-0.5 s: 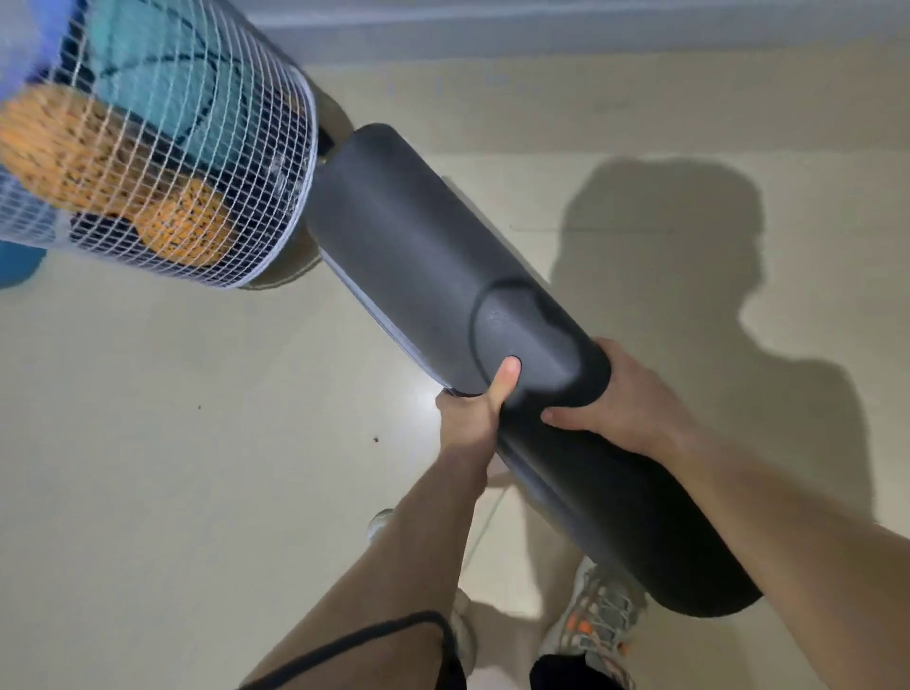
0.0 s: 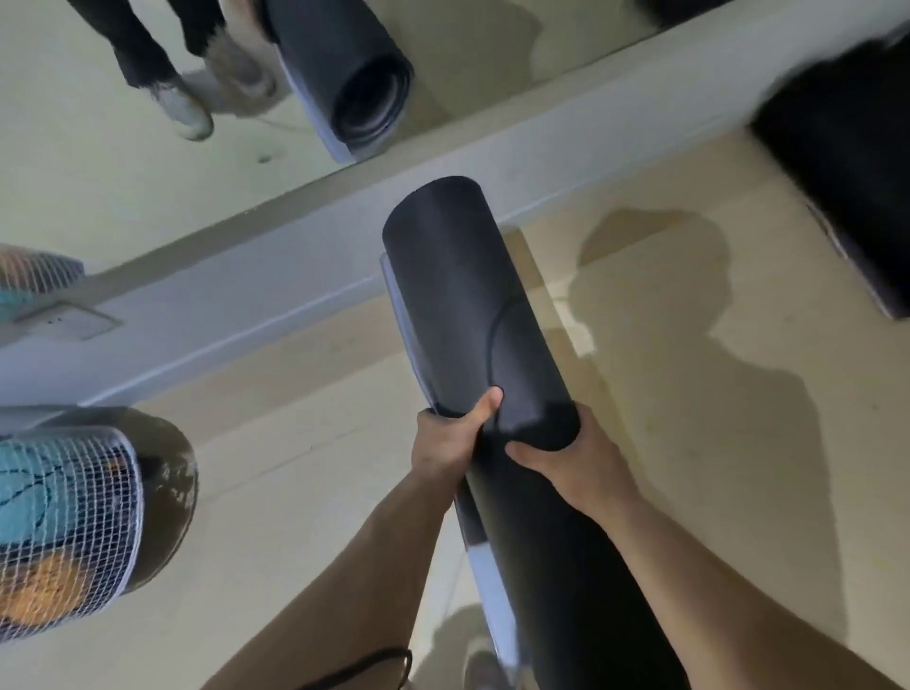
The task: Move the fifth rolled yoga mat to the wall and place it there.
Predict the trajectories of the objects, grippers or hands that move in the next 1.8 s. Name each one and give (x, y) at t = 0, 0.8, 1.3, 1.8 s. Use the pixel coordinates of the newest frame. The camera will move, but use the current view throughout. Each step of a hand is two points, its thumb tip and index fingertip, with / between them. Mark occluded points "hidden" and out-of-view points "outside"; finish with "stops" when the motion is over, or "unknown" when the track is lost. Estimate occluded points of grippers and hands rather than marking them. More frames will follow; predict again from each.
rolled black yoga mat: (523, 438) (865, 228) (848, 200) (853, 197)
left hand: (508, 386)/(475, 404) (894, 180)/(826, 216) (857, 182)/(832, 199) (838, 187)/(794, 202)
right hand: (506, 443)/(555, 397) (866, 223)/(887, 214) (854, 205)/(872, 189) (875, 203)/(892, 181)

